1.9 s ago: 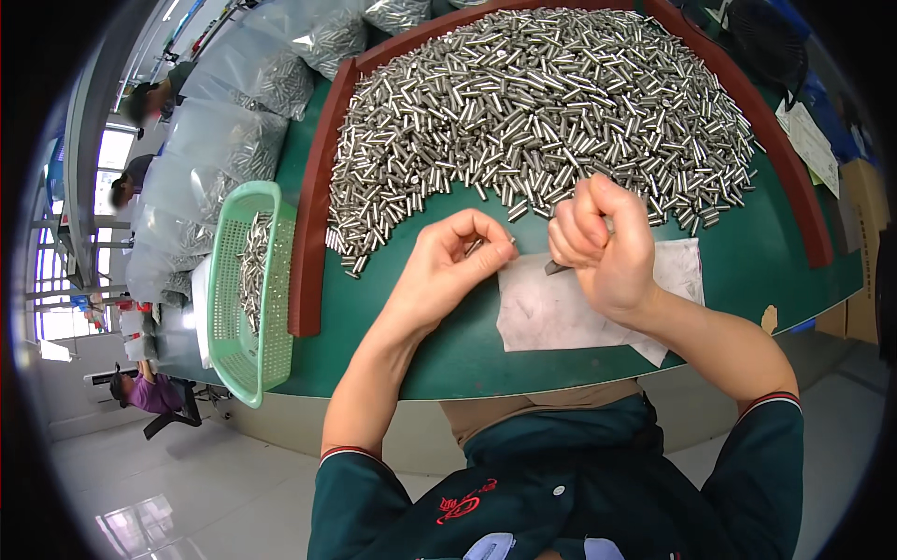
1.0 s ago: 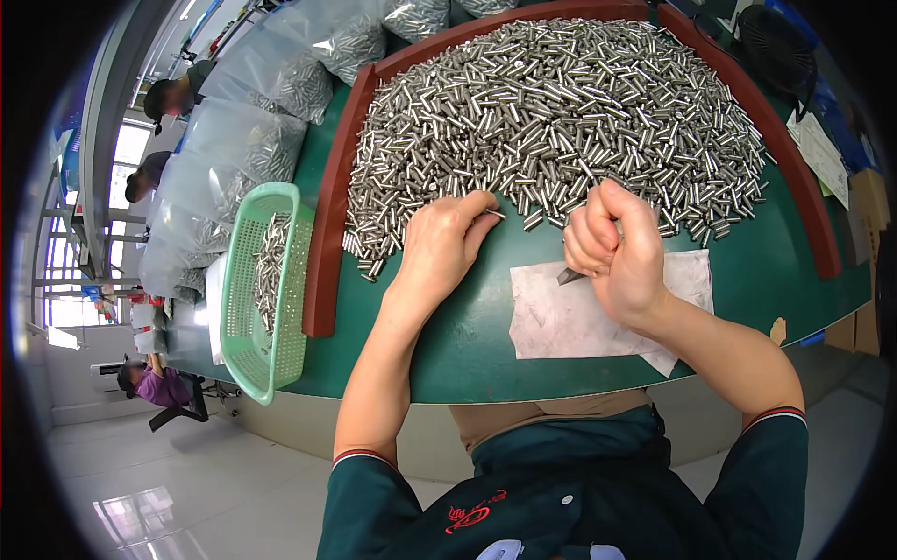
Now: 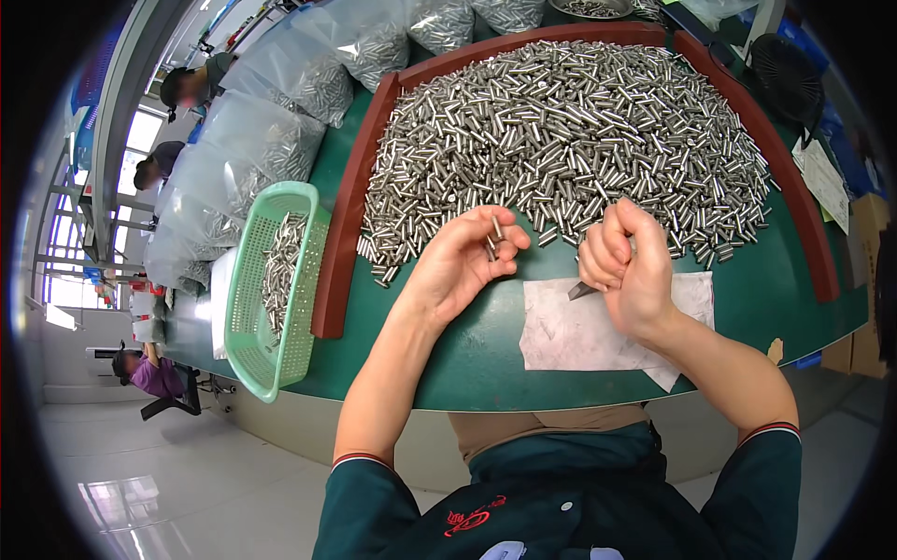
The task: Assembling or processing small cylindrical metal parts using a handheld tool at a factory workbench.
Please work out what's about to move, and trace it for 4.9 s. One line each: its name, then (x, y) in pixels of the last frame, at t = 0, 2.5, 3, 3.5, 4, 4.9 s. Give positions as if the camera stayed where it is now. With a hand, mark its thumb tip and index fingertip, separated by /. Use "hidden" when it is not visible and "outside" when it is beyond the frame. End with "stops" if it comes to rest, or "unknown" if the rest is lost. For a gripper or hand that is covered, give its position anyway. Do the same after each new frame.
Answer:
left hand: (485, 217)/(503, 224) (543, 241)/(538, 229) (509, 222)/(521, 222) (517, 233)/(527, 221) (519, 225)/(518, 221) (527, 241)/(534, 227)

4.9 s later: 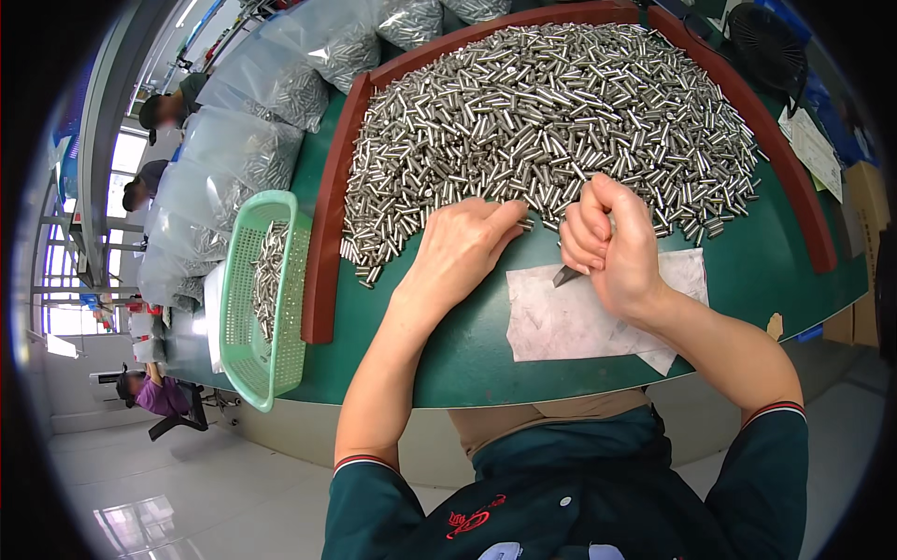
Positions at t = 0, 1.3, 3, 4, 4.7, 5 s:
handful of metal pins: hidden hidden (493, 218) (483, 243) (477, 225) (496, 237)
small metal pin: hidden hidden hidden (492, 218) (528, 264) (528, 264)
left hand: (508, 229)/(514, 215) (506, 232)/(509, 220) (489, 217)/(497, 226) (481, 212)/(492, 226) (489, 225)/(500, 243) (509, 241)/(521, 247)

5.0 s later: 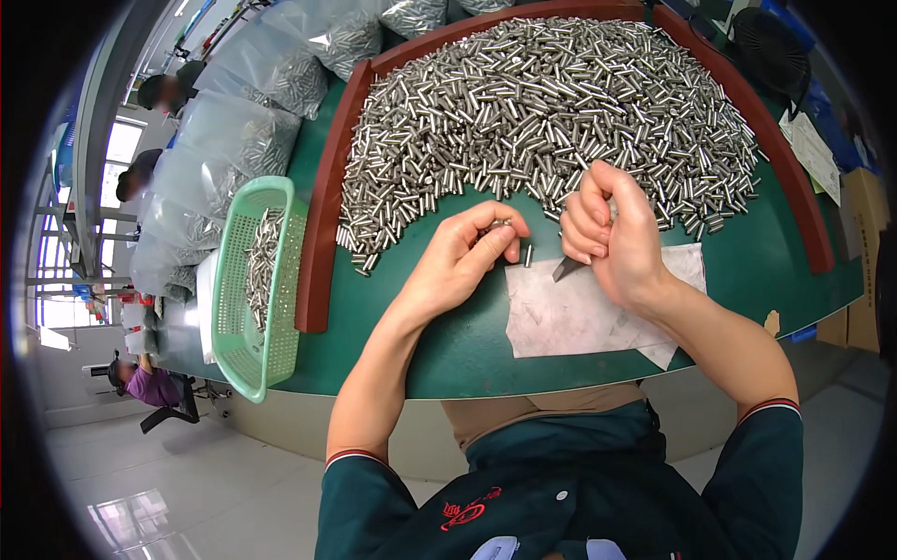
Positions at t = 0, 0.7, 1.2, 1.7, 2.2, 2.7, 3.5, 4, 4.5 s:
handful of metal pins: (498, 225) (499, 223) (498, 280) (502, 269) hidden hidden hidden hidden hidden
small metal pin: (528, 255) (528, 255) (528, 255) (528, 255) (528, 255) (528, 255) (542, 266) stops
small metal pin: hidden hidden hidden (516, 262) (529, 287) (549, 286) stops
left hand: (511, 229)/(523, 236) (508, 228)/(526, 231) (514, 234)/(515, 278) (530, 270)/(539, 273) (532, 300)/(540, 276) (498, 236)/(486, 280) (526, 271)/(519, 272) stops
right hand: (593, 168)/(608, 219) (590, 169)/(608, 218) (591, 165)/(604, 215) (591, 172)/(606, 218) (589, 171)/(608, 219) (593, 172)/(612, 225) (615, 172)/(619, 233) (603, 180)/(613, 232) (580, 194)/(592, 248)

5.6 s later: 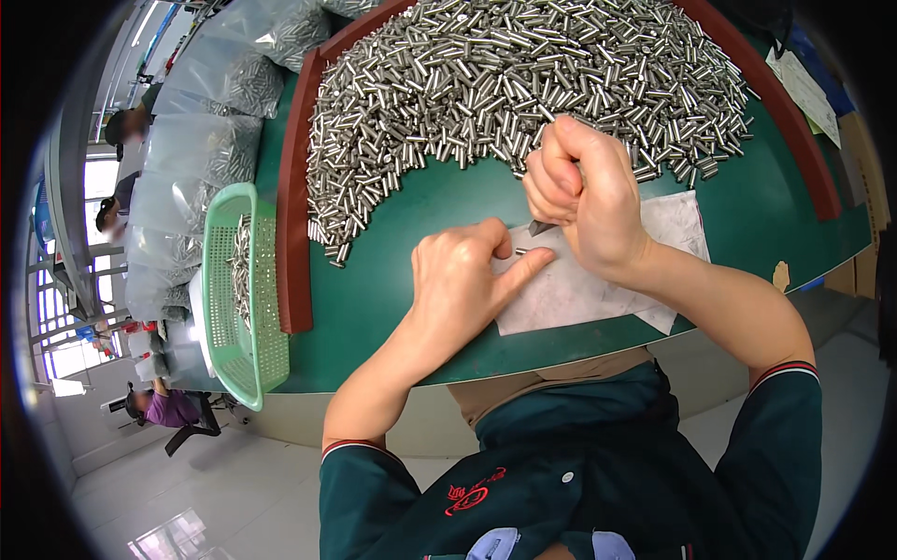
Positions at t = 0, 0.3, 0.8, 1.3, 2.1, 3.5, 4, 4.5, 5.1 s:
handful of metal pins: hidden hidden hidden hidden (466, 216) hidden (435, 201) (421, 218) hidden
small metal pin: (521, 252) (524, 245) (527, 242) (527, 242) (493, 220) hidden hidden hidden hidden
left hand: (533, 257)/(492, 260) (512, 257)/(500, 254) (508, 255)/(499, 255) (509, 255)/(500, 257) (481, 219)/(489, 209) (456, 170)/(448, 165) (438, 167)/(450, 160) (424, 164)/(439, 167) (513, 259)/(496, 248)
right hand: (551, 131)/(577, 188) (568, 126)/(594, 187) (570, 133)/(592, 196) (567, 135)/(586, 204) (561, 132)/(582, 198) (561, 126)/(587, 189) (559, 129)/(586, 184) (564, 125)/(587, 183) (571, 125)/(588, 193)

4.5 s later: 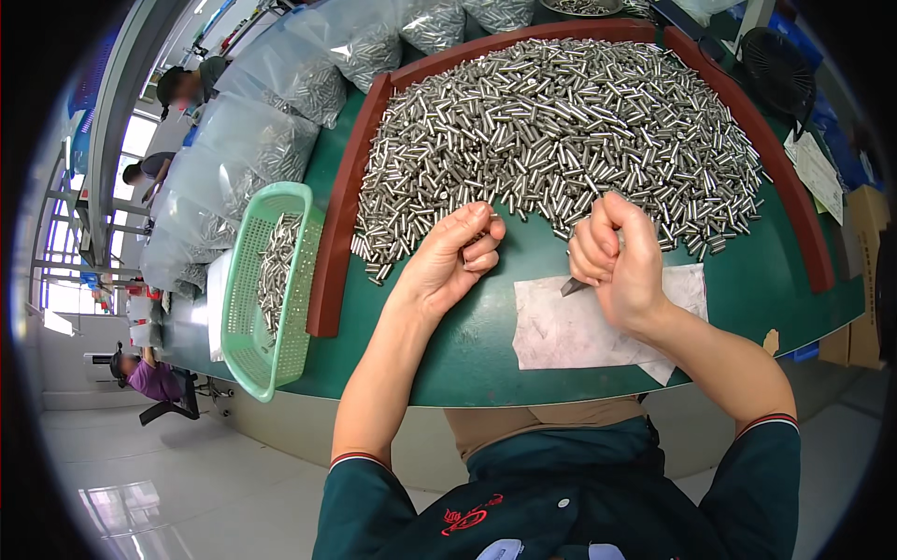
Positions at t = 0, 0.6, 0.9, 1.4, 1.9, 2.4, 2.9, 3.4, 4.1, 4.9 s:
handful of metal pins: (465, 255) hidden hidden hidden hidden (501, 280) (493, 263) (502, 278) (513, 296) (509, 303)
small metal pin: hidden (438, 257) (438, 257) (438, 257) (438, 257) (438, 257) (438, 257) (482, 270) (550, 291) (552, 293)
left hand: (477, 208)/(488, 213) (538, 305)/(526, 293) (532, 304)/(526, 298) (534, 303)/(524, 302) (537, 302)/(527, 300) (533, 289)/(523, 291) (484, 221)/(509, 246) (438, 246)/(421, 246) (541, 296)/(527, 290) (544, 306)/(527, 300)
right hand: (603, 197)/(614, 248) (609, 199)/(614, 257) (609, 209)/(615, 266) (609, 209)/(615, 266) (571, 225)/(582, 274) (598, 197)/(611, 244) (599, 202)/(612, 243) unknown

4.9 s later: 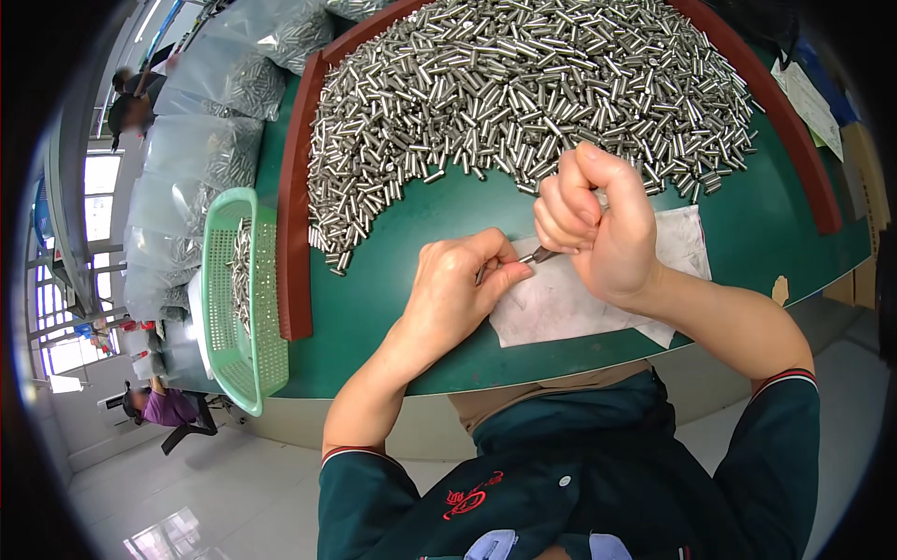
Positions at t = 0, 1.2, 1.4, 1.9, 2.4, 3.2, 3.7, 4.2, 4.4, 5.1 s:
handful of metal pins: (481, 274) (461, 250) (456, 230) (458, 238) hidden hidden hidden hidden hidden hidden
small metal pin: (526, 259) (514, 244) (482, 226) (472, 214) hidden hidden hidden hidden hidden hidden
small metal pin: hidden hidden hidden hidden hidden hidden (442, 192) (464, 204) (520, 255) hidden
left hand: (521, 273)/(501, 268) (503, 248)/(492, 254) (465, 220)/(479, 224) (459, 203)/(493, 210) (208, 222)/(217, 209) (443, 188)/(428, 188) (429, 204)/(426, 190) (458, 209)/(459, 204) (506, 264)/(500, 258) unknown

